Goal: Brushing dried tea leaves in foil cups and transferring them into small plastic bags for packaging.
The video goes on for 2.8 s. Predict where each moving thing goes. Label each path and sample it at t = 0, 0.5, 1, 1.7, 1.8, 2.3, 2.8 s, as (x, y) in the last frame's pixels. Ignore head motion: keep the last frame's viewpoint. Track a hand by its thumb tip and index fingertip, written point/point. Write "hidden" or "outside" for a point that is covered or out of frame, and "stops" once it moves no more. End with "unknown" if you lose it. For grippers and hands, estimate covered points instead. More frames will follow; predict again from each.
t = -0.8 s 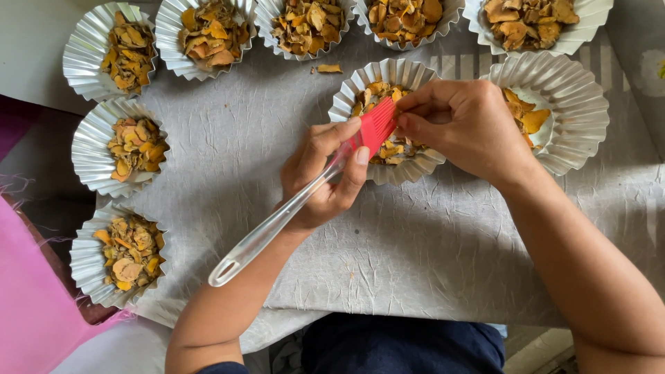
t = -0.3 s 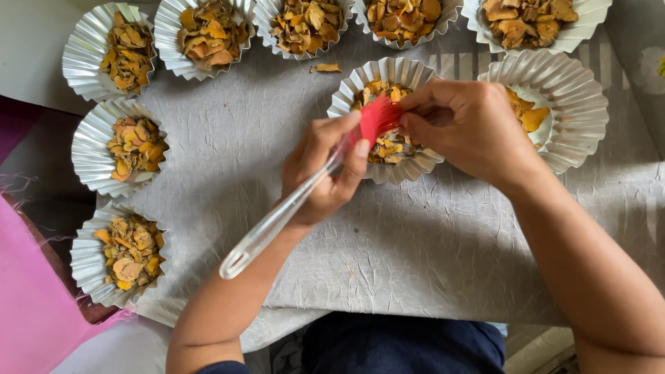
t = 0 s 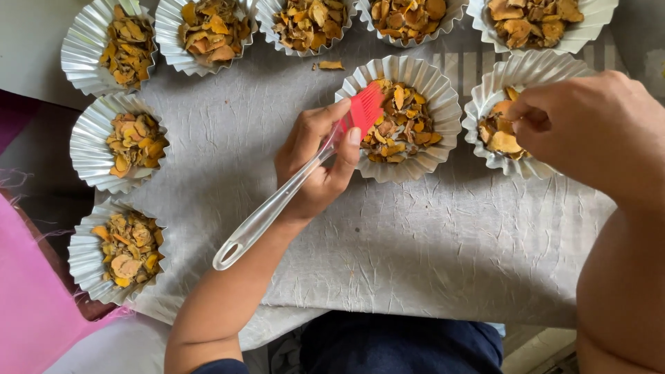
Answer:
red silicone brush with clear handle: (304, 173) (298, 174) (309, 192) (332, 185) (336, 185) (314, 181) (307, 184)
small dried yellow-brown slice: hidden hidden (400, 107) (404, 97) (409, 95) hidden hidden
left hand: (354, 135)/(344, 107) (346, 132)/(336, 104) (361, 151)/(351, 123) (373, 153)/(367, 126) (375, 154)/(375, 130) (363, 143)/(358, 117) (357, 142)/(350, 116)
right hand: (518, 115)/(509, 125) (386, 103)/(415, 107) (405, 116)/(406, 109) (405, 108)/(407, 107) (419, 97)/(421, 96) (451, 112)/(456, 102) (411, 112)/(412, 111)

